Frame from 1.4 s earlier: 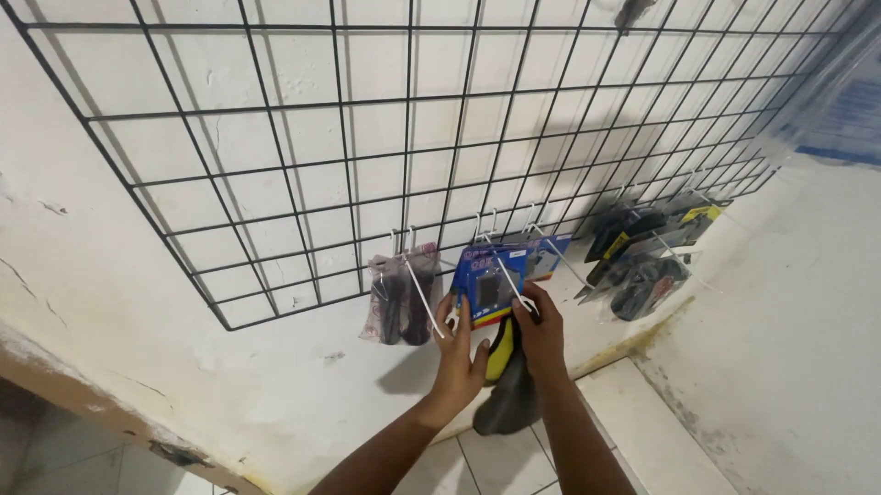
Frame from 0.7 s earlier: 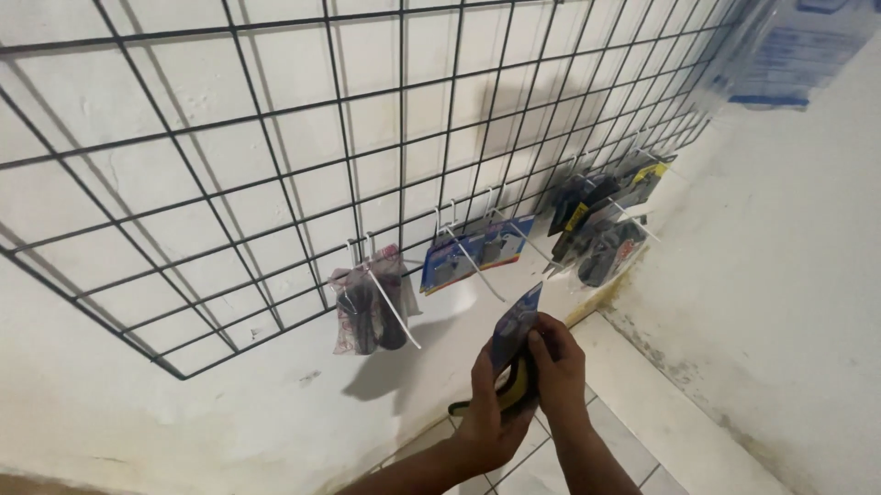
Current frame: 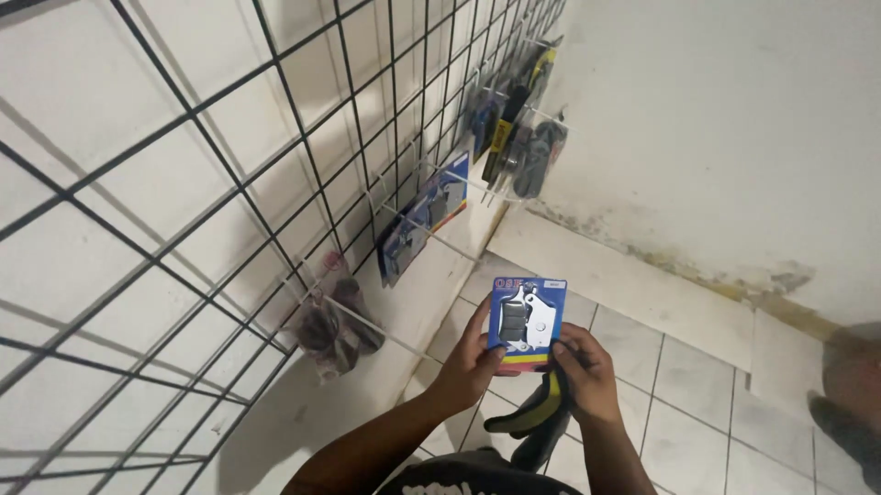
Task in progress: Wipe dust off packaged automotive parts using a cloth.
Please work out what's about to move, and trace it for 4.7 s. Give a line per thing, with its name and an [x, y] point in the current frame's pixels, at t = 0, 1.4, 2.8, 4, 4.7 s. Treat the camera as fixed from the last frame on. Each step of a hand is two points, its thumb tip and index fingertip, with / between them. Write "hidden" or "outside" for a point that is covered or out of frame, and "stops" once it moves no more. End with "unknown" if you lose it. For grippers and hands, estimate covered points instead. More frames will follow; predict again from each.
blue brake pad package: [526, 325] [504, 381] [559, 443] [532, 431] [531, 448]
yellow and gray cloth: [540, 417] [491, 420] [510, 482] [479, 480] [481, 486]
left hand: [498, 359]/[494, 300] [460, 377]/[486, 387] [515, 442]/[531, 447] [499, 456]/[522, 452] outside/[520, 476]
right hand: [558, 351]/[552, 328] [470, 442]/[450, 416] [528, 479]/[517, 462] [495, 473]/[481, 466] [496, 471]/[483, 456]

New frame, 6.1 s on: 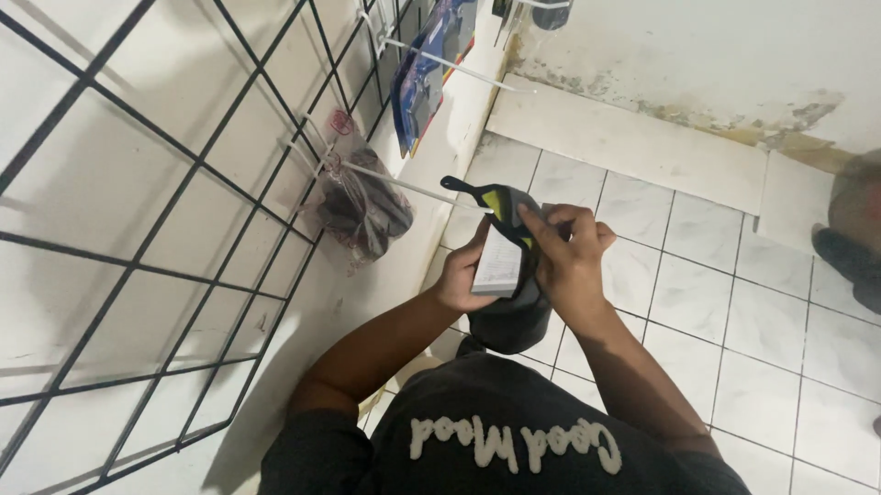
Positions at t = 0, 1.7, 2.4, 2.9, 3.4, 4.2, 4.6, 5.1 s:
blue brake pad package: [507, 258] [500, 230] [506, 210] [503, 218] [497, 218] [494, 253] [495, 256] [503, 261]
yellow and gray cloth: [515, 268] [498, 277] [491, 268] [478, 279] [473, 277] [515, 266] stops
left hand: [484, 238]/[501, 221] [476, 216]/[502, 224] [463, 219]/[506, 211] [454, 211]/[505, 199] [451, 205]/[510, 192] [475, 232]/[503, 225] [481, 233]/[496, 208] [501, 256]/[507, 227]
right hand: [531, 231]/[513, 211] [520, 263]/[503, 254] [505, 263]/[487, 249] [487, 281]/[469, 268] [481, 282]/[463, 266] [522, 221]/[501, 204] [524, 220]/[499, 200] [518, 224]/[495, 208]

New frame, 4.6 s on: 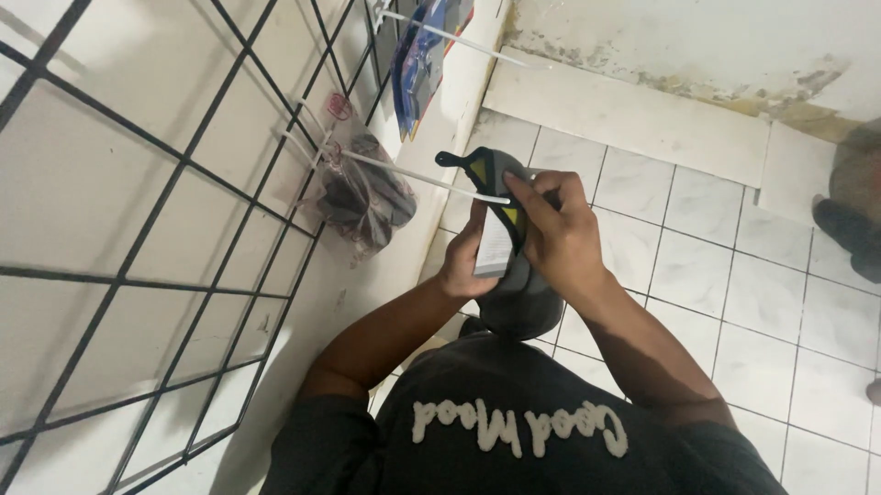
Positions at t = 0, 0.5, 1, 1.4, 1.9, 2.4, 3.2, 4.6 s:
blue brake pad package: [498, 237] [506, 242] [513, 206] [513, 216] [502, 205] [498, 194] [518, 207] [509, 197]
yellow and gray cloth: [520, 254] [522, 253] [492, 254] [518, 250] [540, 222] [513, 251] [526, 256] [511, 246]
left hand: [483, 213]/[499, 187] [504, 237]/[510, 206] [466, 185]/[536, 188] [471, 215]/[506, 202] [518, 256]/[494, 208] [503, 202]/[500, 163] [509, 235]/[519, 206] [482, 189]/[498, 170]
right hand: [530, 199]/[503, 177] [524, 202]/[499, 186] [495, 267]/[471, 256] [540, 228]/[520, 210] [540, 227]/[546, 188] [519, 254]/[522, 228] [564, 257]/[569, 247] [474, 278]/[494, 275]

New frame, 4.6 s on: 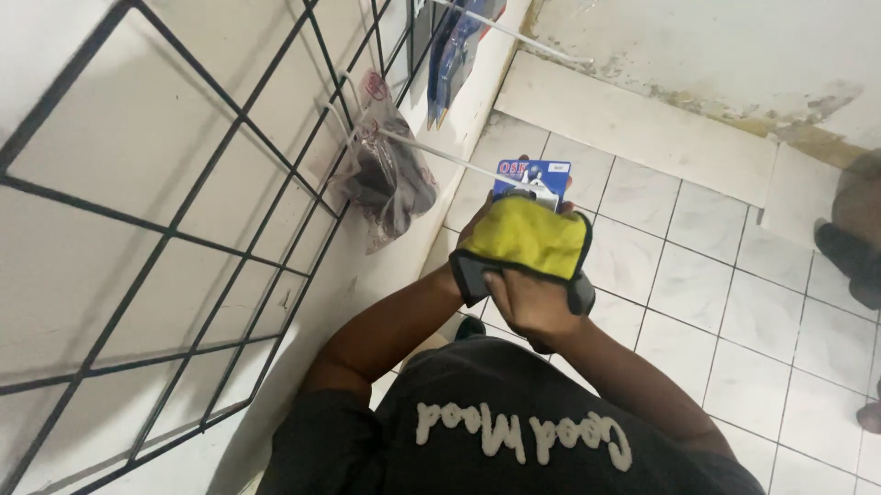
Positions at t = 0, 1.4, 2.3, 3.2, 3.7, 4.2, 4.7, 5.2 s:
yellow and gray cloth: [526, 245] [522, 273] [519, 276] [527, 266] [535, 267] [545, 262] [549, 265] [520, 265]
left hand: [502, 186]/[520, 167] [471, 171]/[543, 159] [484, 170]/[545, 159] [476, 165]/[540, 150] [465, 169]/[532, 153] [459, 169]/[522, 142] [456, 169]/[523, 141] [469, 179]/[540, 158]
right hand: [487, 274]/[506, 273] [487, 301]/[494, 290] [479, 299]/[492, 269] [480, 301]/[509, 304] [487, 304]/[517, 297] [519, 293]/[532, 273] [521, 293]/[534, 292] [476, 299]/[490, 285]

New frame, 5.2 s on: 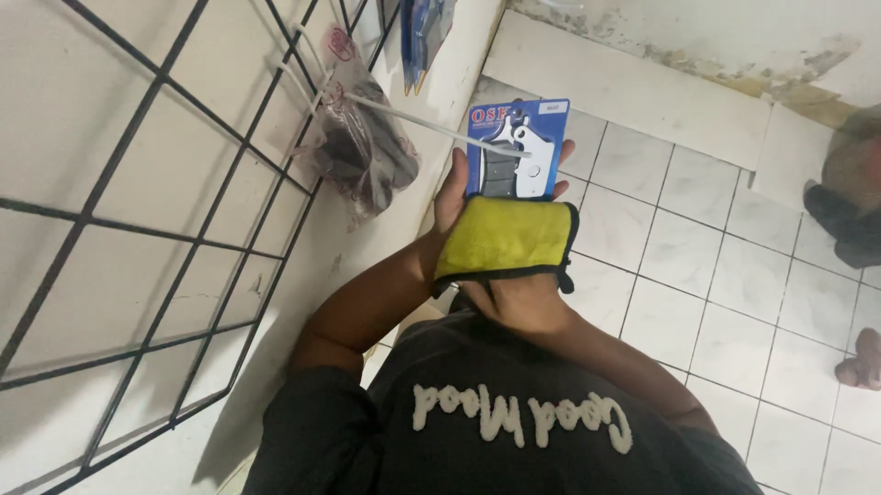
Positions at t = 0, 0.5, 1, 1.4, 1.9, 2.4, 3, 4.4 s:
blue brake pad package: [515, 159] [507, 158] [510, 157] [516, 161] [520, 170] [511, 166] [506, 156] [510, 178]
yellow and gray cloth: [507, 239] [504, 246] [514, 241] [519, 243] [503, 244] [508, 242] [521, 238] [539, 229]
left hand: [451, 146]/[527, 123] [444, 140]/[523, 119] [450, 133]/[525, 113] [450, 139]/[532, 123] [451, 146]/[542, 142] [433, 147]/[526, 127] [452, 156]/[520, 120] [477, 190]/[507, 177]
right hand: [461, 276]/[476, 260] [463, 284]/[479, 279] [476, 277]/[495, 270] [481, 275]/[502, 272] [478, 277]/[498, 273] [481, 271]/[498, 267] [496, 267]/[511, 262] [536, 241]/[527, 223]

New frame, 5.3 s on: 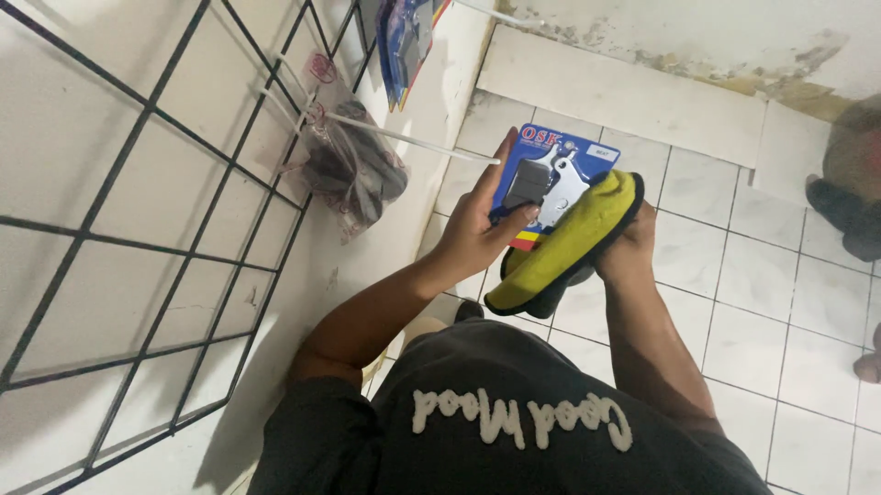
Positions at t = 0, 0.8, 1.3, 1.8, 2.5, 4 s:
blue brake pad package: [551, 190] [543, 183] [548, 188] [538, 224] [544, 179] [555, 200]
yellow and gray cloth: [571, 241] [544, 260] [547, 264] [587, 244] [557, 238] [575, 244]
left hand: [533, 209]/[508, 129] [526, 206]/[499, 130] [531, 212]/[512, 137] [526, 233]/[550, 168] [521, 217]/[500, 135] [521, 226]/[516, 145]
right hand: [582, 209]/[580, 204] [538, 227]/[546, 214] [542, 232]/[552, 218] [594, 207]/[602, 194] [569, 213]/[565, 204] [589, 216]/[581, 218]

